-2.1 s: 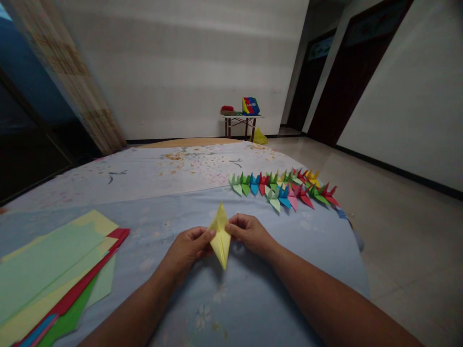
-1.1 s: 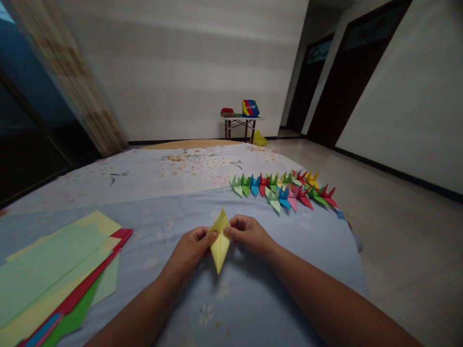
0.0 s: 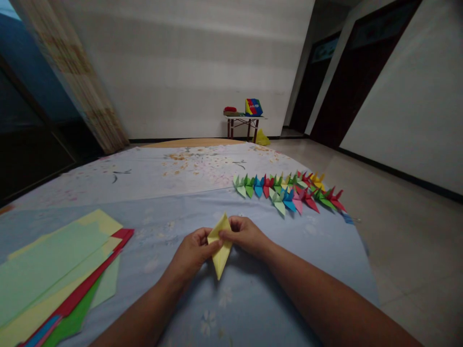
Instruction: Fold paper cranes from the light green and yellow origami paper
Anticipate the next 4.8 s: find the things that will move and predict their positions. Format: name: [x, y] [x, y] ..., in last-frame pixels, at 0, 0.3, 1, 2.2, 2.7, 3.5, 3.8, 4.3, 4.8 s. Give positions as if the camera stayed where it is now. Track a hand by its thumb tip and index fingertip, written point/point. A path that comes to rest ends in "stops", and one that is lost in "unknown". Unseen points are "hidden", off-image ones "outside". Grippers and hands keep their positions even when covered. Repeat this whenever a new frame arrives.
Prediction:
yellow folded origami paper: [221, 246] [222, 247] [223, 247] [224, 248] [224, 254] [228, 253] [228, 252] [226, 255] [226, 256]
left hand: [226, 241]/[222, 236] [227, 242]/[222, 234] [229, 248]/[225, 238] [230, 245]/[218, 228] [225, 252]/[212, 225] [236, 288]/[228, 258] [234, 288]/[229, 258] [220, 276]/[228, 263] [220, 273]/[228, 261]
right hand: [219, 234]/[221, 233] [220, 229]/[219, 221] [226, 219]/[223, 220] [219, 227]/[220, 228] [218, 237]/[218, 224] [222, 238]/[225, 216] [227, 242]/[230, 237] [228, 252]/[226, 241] [227, 253]/[226, 241]

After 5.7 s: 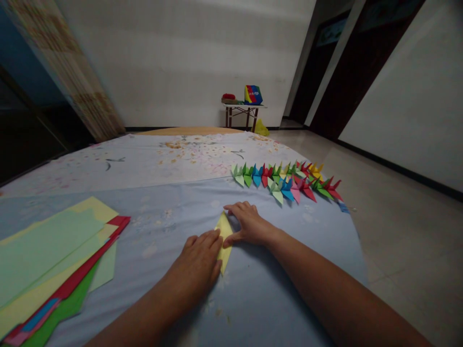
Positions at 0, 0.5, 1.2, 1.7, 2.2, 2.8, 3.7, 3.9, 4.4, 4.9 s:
left hand: [218, 262]/[226, 243] [216, 261]/[227, 243] [219, 263]/[230, 245] [220, 263]/[231, 245] [220, 263]/[229, 244] [219, 262]/[230, 243] [220, 264]/[229, 241] [220, 264]/[231, 241] [221, 264]/[229, 242] [214, 253]/[225, 236]
right hand: [224, 248]/[224, 208] [223, 248]/[226, 219] [227, 244]/[223, 232] [223, 240]/[213, 232] [227, 219]/[220, 215] [230, 227]/[223, 222] [228, 220]/[223, 214] [224, 230]/[217, 223] [229, 215]/[224, 210] [226, 230]/[220, 222]

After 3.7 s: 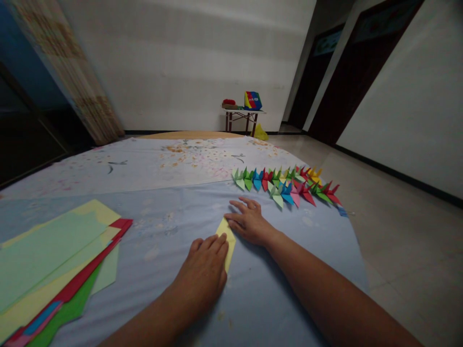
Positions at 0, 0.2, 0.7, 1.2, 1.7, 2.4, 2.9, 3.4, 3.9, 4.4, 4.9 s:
left hand: [222, 267]/[231, 245] [222, 267]/[232, 244] [223, 267]/[231, 245] [216, 256]/[227, 239] [212, 272]/[220, 247] [217, 285]/[223, 254] [212, 286]/[222, 259] [214, 287]/[224, 259] [213, 306]/[231, 278] [223, 296]/[234, 262] [223, 318]/[239, 279]
right hand: [230, 224]/[224, 217] [226, 233]/[219, 226] [231, 218]/[225, 213] [227, 234]/[222, 226] [227, 236]/[221, 226] [225, 240]/[221, 226] unknown

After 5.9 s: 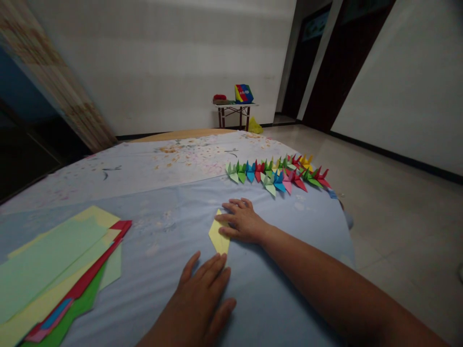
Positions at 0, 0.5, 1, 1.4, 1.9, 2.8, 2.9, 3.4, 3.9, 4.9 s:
yellow folded origami paper: [219, 234] [220, 223] [216, 222] [212, 220] [213, 220] [212, 212] [210, 213] [210, 211] [209, 211] [215, 218]
left hand: [228, 305]/[236, 271] [212, 241]/[213, 229] [221, 232]/[218, 220] [220, 226]/[220, 212] [215, 220]/[222, 212] [211, 214]/[212, 210] [209, 213]/[212, 210] [209, 215]/[209, 209] [203, 212]/[207, 207] [214, 223]/[214, 208]
right hand: [221, 231]/[216, 217] [230, 211]/[227, 202] [227, 219]/[215, 214] [221, 224]/[212, 210] [219, 218]/[218, 203] [220, 220]/[218, 204] [220, 221]/[216, 205] [223, 217]/[217, 209] [222, 223]/[216, 215] [225, 222]/[225, 220]

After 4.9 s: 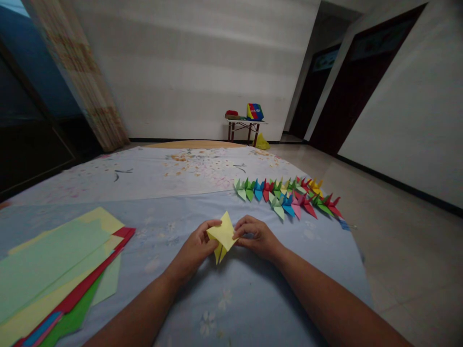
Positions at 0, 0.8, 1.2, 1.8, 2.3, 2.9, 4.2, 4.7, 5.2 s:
yellow folded origami paper: [222, 236] [225, 237] [224, 237] [221, 238] [217, 241] [215, 245] [220, 251] [221, 253] [220, 257]
left hand: [221, 242]/[222, 224] [226, 239]/[222, 237] [222, 234]/[219, 237] [223, 231]/[220, 228] [222, 231]/[218, 228] [220, 231]/[218, 232] [232, 247]/[226, 233] [234, 251]/[227, 234] [230, 258]/[229, 236]
right hand: [233, 242]/[233, 240] [237, 228]/[235, 228] [236, 231]/[234, 230] [231, 233]/[229, 233] [228, 232]/[224, 233] [226, 235]/[224, 235] [228, 238]/[224, 236] [229, 236]/[228, 237] [245, 237]/[231, 229]

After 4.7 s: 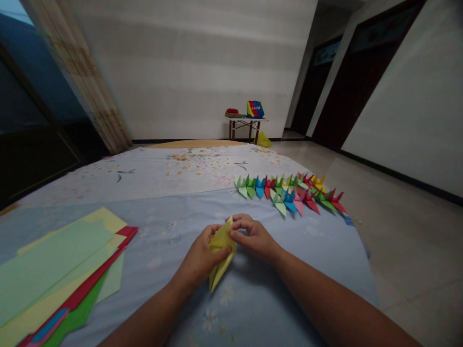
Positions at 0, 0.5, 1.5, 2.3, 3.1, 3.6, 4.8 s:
yellow folded origami paper: [221, 251] [221, 255] [221, 251] [223, 265] [224, 268] [223, 264] [223, 240]
left hand: [234, 249]/[227, 232] [231, 256]/[230, 233] [229, 251]/[225, 226] [224, 235]/[228, 230] [222, 230]/[224, 231] [223, 230]/[221, 233] [222, 227]/[215, 219]
right hand: [229, 233]/[229, 235] [245, 234]/[231, 226] [233, 234]/[230, 231] [225, 241]/[222, 242] [224, 242]/[224, 245] [227, 234]/[228, 233] [232, 225]/[233, 232]

